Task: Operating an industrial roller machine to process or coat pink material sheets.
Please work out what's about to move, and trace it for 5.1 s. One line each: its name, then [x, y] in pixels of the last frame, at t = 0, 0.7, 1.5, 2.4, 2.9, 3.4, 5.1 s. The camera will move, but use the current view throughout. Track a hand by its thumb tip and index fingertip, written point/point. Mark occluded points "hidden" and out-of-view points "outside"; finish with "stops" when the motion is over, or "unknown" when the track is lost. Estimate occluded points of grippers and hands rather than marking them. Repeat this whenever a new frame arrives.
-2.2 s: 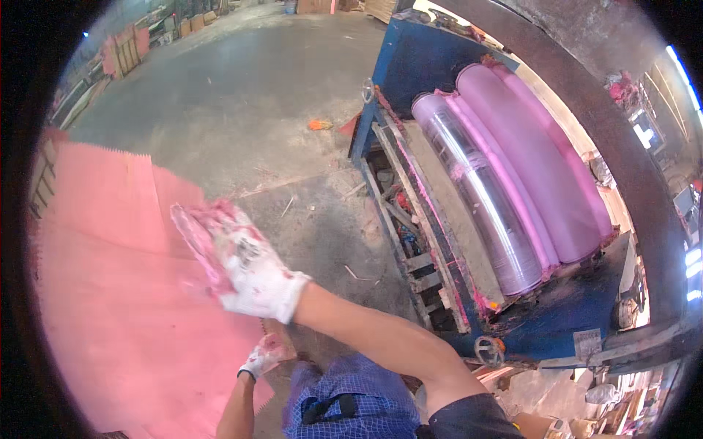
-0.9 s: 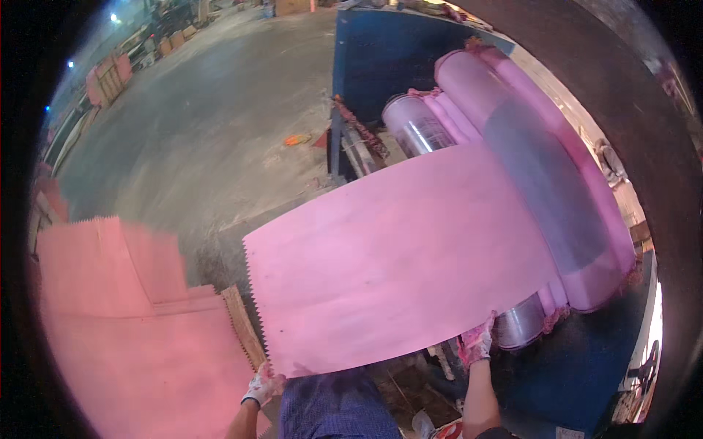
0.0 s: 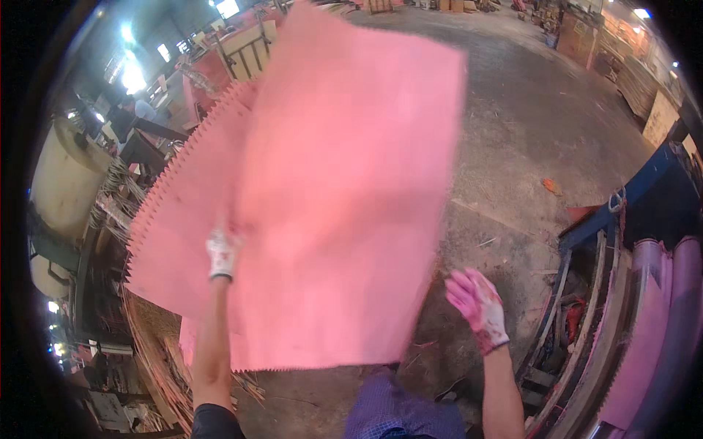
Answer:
pink coated veneer sheet: [346, 198] [282, 212] [282, 212] hidden hidden hidden hidden
pink coated veneer sheet: [637, 368] [567, 322] [443, 143] [373, 241] [373, 241] [373, 241] hidden
pink coated veneer sheet: hidden hidden hidden [584, 360] [580, 240] [336, 170] hidden
left hand: [260, 230]/[249, 213] [446, 345]/[449, 322] [387, 325]/[384, 333] [464, 361]/[463, 342] [409, 305]/[412, 300] [265, 232]/[263, 206] [429, 326]/[421, 324]
right hand: [489, 282]/[481, 271] [563, 399]/[547, 400] [381, 310]/[377, 302] [569, 431]/[569, 416] [487, 276]/[487, 258] [554, 388]/[554, 380] unknown

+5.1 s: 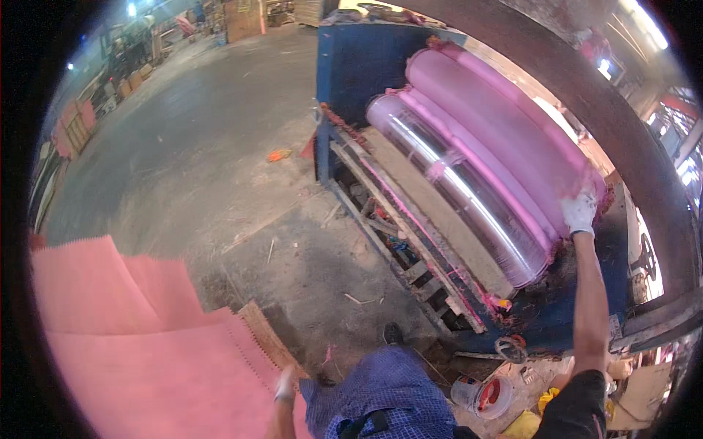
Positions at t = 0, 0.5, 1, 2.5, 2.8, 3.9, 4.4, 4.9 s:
pink coated veneer sheet: hidden hidden [446, 171] [116, 385] [107, 402] [142, 281] stops
glue-covered hand scoop: [497, 301] [497, 301] [497, 301] hidden hidden [480, 209] [450, 117] [445, 116]
left hand: [292, 366]/[292, 367] [564, 189]/[580, 173] [551, 192]/[570, 172] unknown
right hand: [568, 187]/[582, 193] [493, 314]/[496, 309] [516, 286]/[526, 279] [289, 300]/[283, 296] [429, 293]/[435, 266] [487, 237]/[476, 244] [461, 143]/[470, 152] [472, 145]/[479, 149]

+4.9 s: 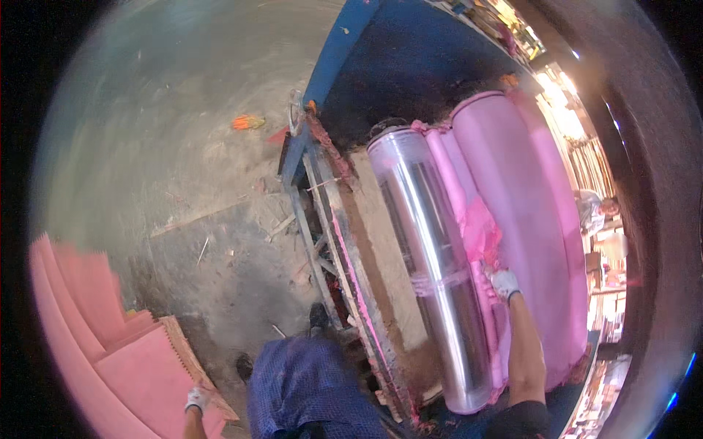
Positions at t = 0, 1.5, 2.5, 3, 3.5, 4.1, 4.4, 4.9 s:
glue-covered hand scoop: [481, 233] [463, 240] [447, 238] [506, 277] [565, 173] [526, 153] [515, 215] [473, 318]
left hand: [220, 391]/[206, 379] [237, 402]/[221, 385] [213, 400]/[200, 385] [198, 365]/[192, 352] [222, 321]/[221, 316] [194, 321]/[199, 319] [168, 260]/[161, 246] [182, 255]/[176, 237]
right hand: [489, 274]/[493, 277] [469, 292]/[468, 289] [447, 301]/[451, 300] [505, 340]/[502, 337] [556, 189]/[548, 191] [541, 183]/[532, 183] [490, 254]/[481, 266] [434, 349]/[442, 350]

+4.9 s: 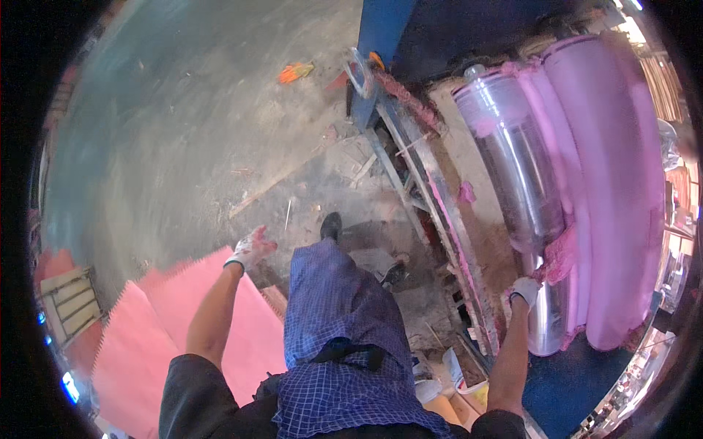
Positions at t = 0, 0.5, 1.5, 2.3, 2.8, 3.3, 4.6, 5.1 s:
glue-covered hand scoop: [559, 258] [551, 278] [473, 299] [423, 268] [589, 273] [600, 291] [632, 91] [623, 74]
left hand: [273, 249]/[260, 230] [328, 314]/[314, 294] [296, 329]/[282, 309] [332, 365]/[318, 357] [316, 368]/[300, 355] [286, 331]/[270, 316] [421, 208]/[409, 215] [355, 144]/[347, 129]
right hand: [523, 287]/[529, 288] [524, 333]/[525, 331] [459, 343]/[456, 346] [419, 293]/[419, 295] [564, 315]/[559, 313] [567, 321]/[560, 316] [589, 34]/[600, 28] [625, 135]/[616, 123]

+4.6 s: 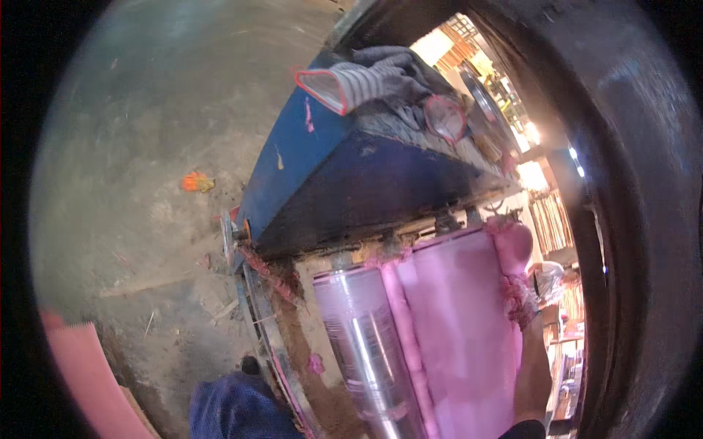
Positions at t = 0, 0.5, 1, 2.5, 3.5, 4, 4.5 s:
glue-covered hand scoop: [527, 288] [519, 283] outside outside [536, 374] [522, 419] outside
left hand: [276, 382]/[265, 382] [234, 297]/[233, 278] [125, 366]/[124, 358] outside/[158, 432] [163, 393]/[154, 370] [202, 402]/[193, 379] outside
right hand: [499, 235]/[514, 227] [503, 339]/[495, 331] outside outside [498, 429]/[495, 425] outside outside

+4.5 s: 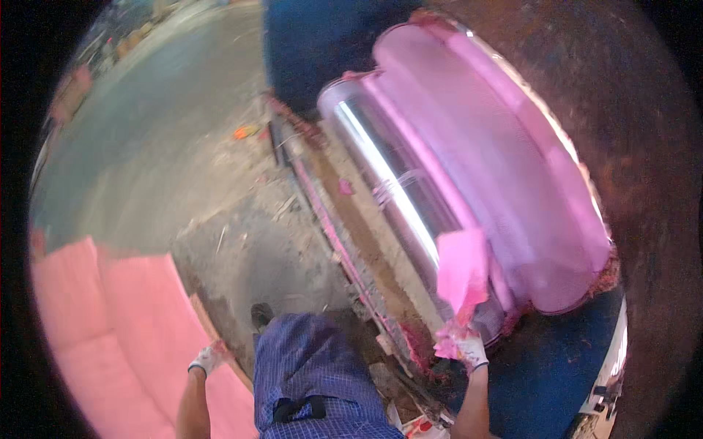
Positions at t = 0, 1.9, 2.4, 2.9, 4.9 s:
pink coated veneer sheet: hidden [334, 273] [265, 306] [107, 374] hidden
left hand: [233, 350]/[222, 339] [272, 398]/[243, 369] [242, 373]/[221, 359] [195, 415]/[203, 420] [132, 418]/[113, 410]
right hand: [454, 330]/[453, 325] [442, 315]/[427, 306] [269, 327]/[249, 321] [151, 404]/[146, 408] [343, 345]/[349, 333]

